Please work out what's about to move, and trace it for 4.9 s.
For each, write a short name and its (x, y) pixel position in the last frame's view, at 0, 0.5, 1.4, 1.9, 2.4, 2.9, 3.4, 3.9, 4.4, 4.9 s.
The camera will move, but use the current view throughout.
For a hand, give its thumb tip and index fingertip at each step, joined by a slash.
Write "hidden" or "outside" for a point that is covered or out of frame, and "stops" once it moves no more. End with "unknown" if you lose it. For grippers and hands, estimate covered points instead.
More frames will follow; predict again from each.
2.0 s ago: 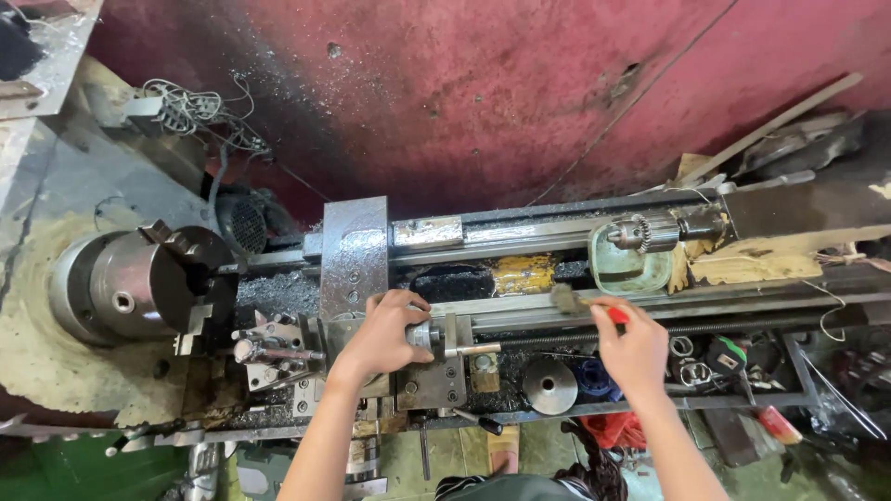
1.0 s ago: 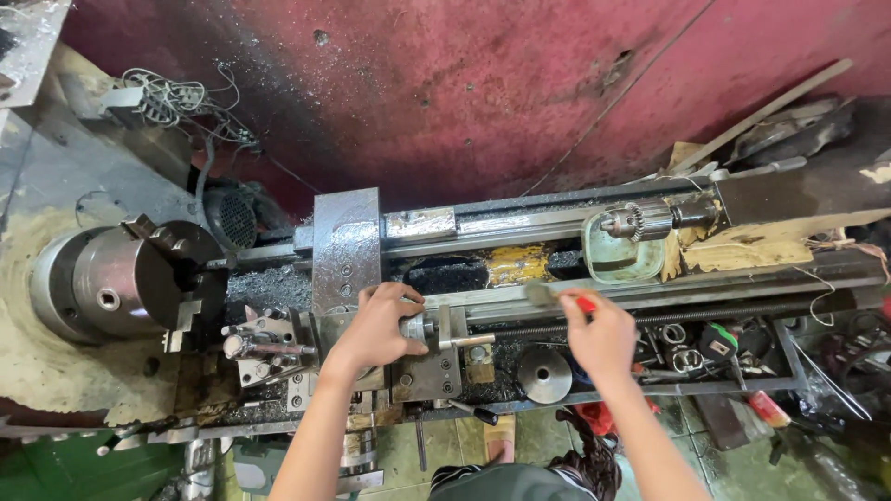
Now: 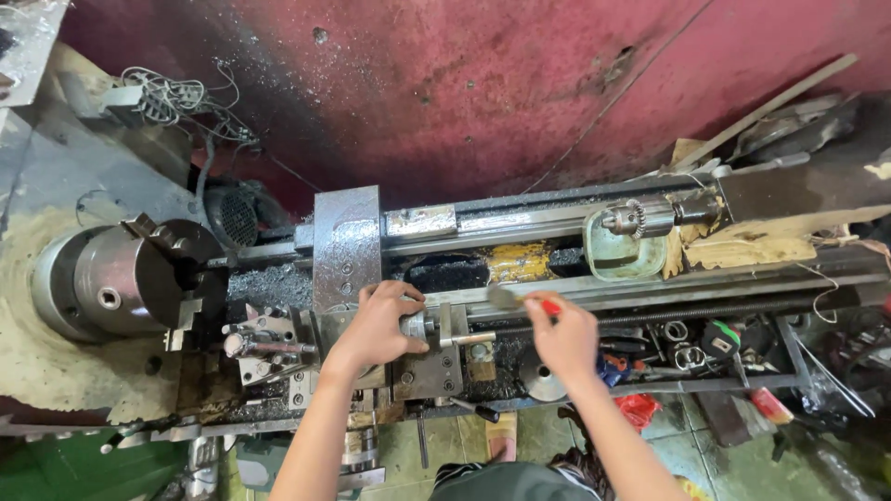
small red-handled paintbrush: (525, 302) (581, 300) (567, 289) (526, 306) (505, 295) (495, 299) (536, 291) (528, 298) (504, 299) (645, 293)
right hand: (524, 307)/(523, 305) (581, 302)/(582, 303) (567, 288)/(568, 288) (522, 307)/(525, 308) (504, 296)/(504, 295) (499, 309)/(492, 306) (537, 296)/(532, 296) (532, 304)/(527, 303) (507, 305)/(505, 304) (647, 298)/(644, 292)

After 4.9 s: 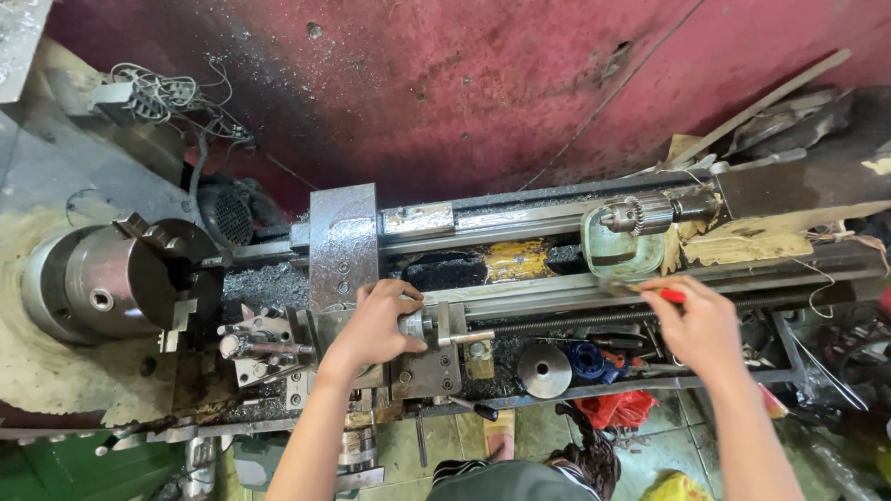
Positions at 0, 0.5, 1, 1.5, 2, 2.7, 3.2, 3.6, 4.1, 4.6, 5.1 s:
small red-handled paintbrush: (643, 291) (595, 296) (637, 274) (630, 273) (635, 285) (576, 296) (632, 308) (573, 316) (521, 292) (518, 291) (509, 299)
right hand: (646, 296)/(643, 290) (594, 301)/(595, 298) (633, 276)/(636, 272) (633, 279)/(631, 272) (637, 293)/(633, 287) (577, 313)/(574, 302) (635, 320)/(633, 313) (561, 325)/(564, 318) (524, 293)/(519, 292) (524, 290)/(518, 289) (515, 304)/(513, 305)

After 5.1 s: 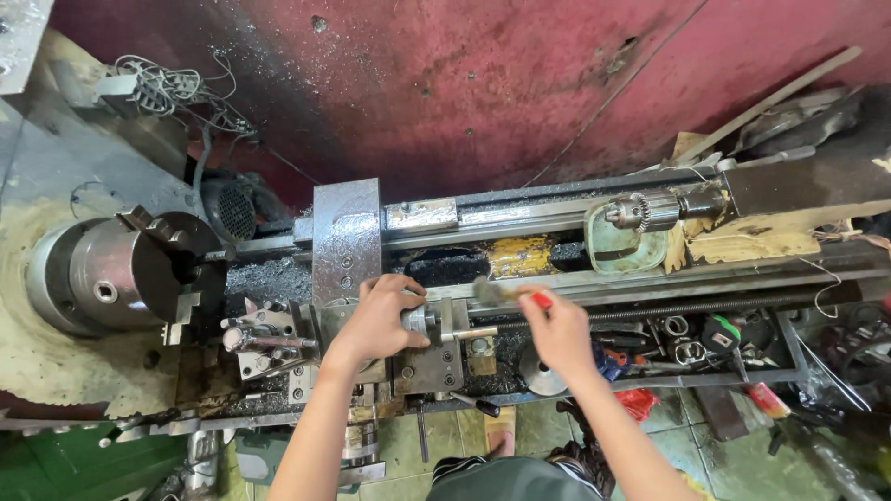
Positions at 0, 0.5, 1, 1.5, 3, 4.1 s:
small red-handled paintbrush: (512, 295) (589, 282) (483, 289) (554, 273) (540, 300) (521, 293)
right hand: (518, 300)/(516, 301) (591, 282)/(592, 282) (494, 292)/(485, 289) (559, 278)/(553, 272) (539, 302)/(540, 301) (526, 296)/(523, 294)

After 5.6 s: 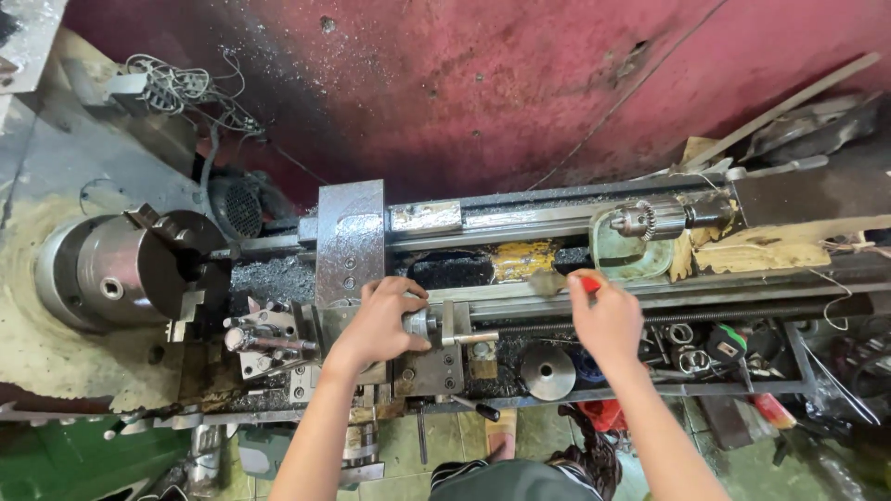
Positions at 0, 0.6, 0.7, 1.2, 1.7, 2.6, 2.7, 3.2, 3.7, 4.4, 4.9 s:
small red-handled paintbrush: (565, 284) (566, 292) (589, 283) (490, 291) (551, 290) (620, 298) (620, 303) (501, 290) (580, 283) (597, 287) (489, 289)
right hand: (566, 281)/(569, 282) (562, 288)/(568, 292) (590, 283)/(592, 282) (498, 293)/(489, 291) (555, 289)/(553, 288) (625, 304)/(621, 301) (625, 311)/(622, 309) (511, 291)/(505, 292) (586, 282)/(584, 280) (599, 293)/(599, 290) (501, 291)/(494, 286)

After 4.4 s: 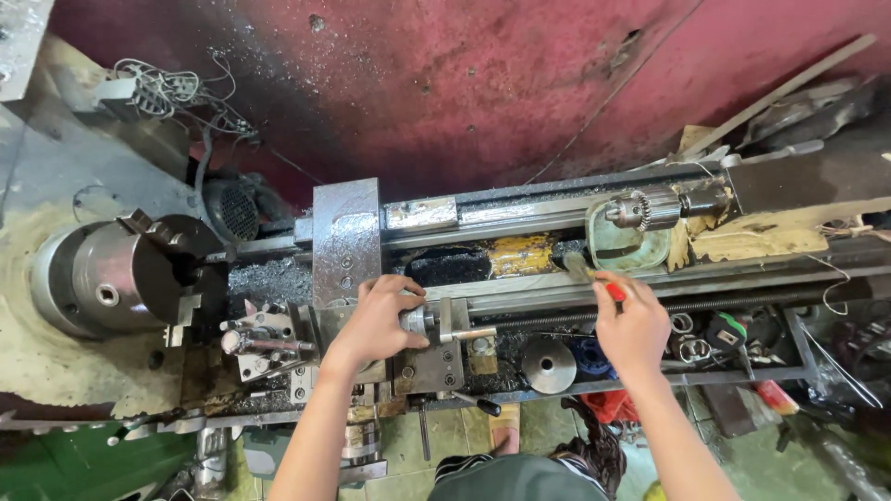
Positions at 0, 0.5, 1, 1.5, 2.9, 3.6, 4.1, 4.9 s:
small red-handled paintbrush: (594, 278) (486, 284) (564, 277) (565, 291) (569, 266) (594, 285) (525, 296) (572, 277)
right hand: (596, 285)/(597, 281) (498, 286)/(491, 281) (571, 280)/(568, 274) (571, 293)/(571, 296) (573, 264)/(570, 262) (597, 290)/(597, 286) (519, 304)/(522, 302) (569, 275)/(572, 275)

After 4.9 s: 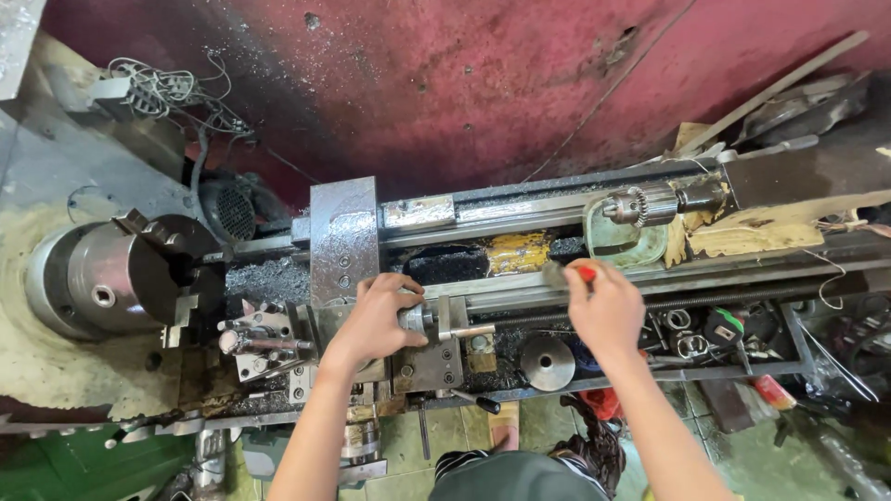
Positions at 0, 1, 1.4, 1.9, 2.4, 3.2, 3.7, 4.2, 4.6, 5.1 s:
small red-handled paintbrush: (568, 274) (521, 289) (602, 292) (483, 278) (555, 273) (599, 272) (513, 287) (484, 281) (526, 274) (578, 264)
right hand: (565, 272)/(568, 273) (522, 292)/(520, 292) (602, 292)/(604, 291) (485, 279)/(482, 278) (557, 275)/(553, 273) (601, 271)/(600, 270) (509, 287)/(513, 287) (488, 283)/(484, 281) (528, 273)/(525, 274) (580, 265)/(579, 263)

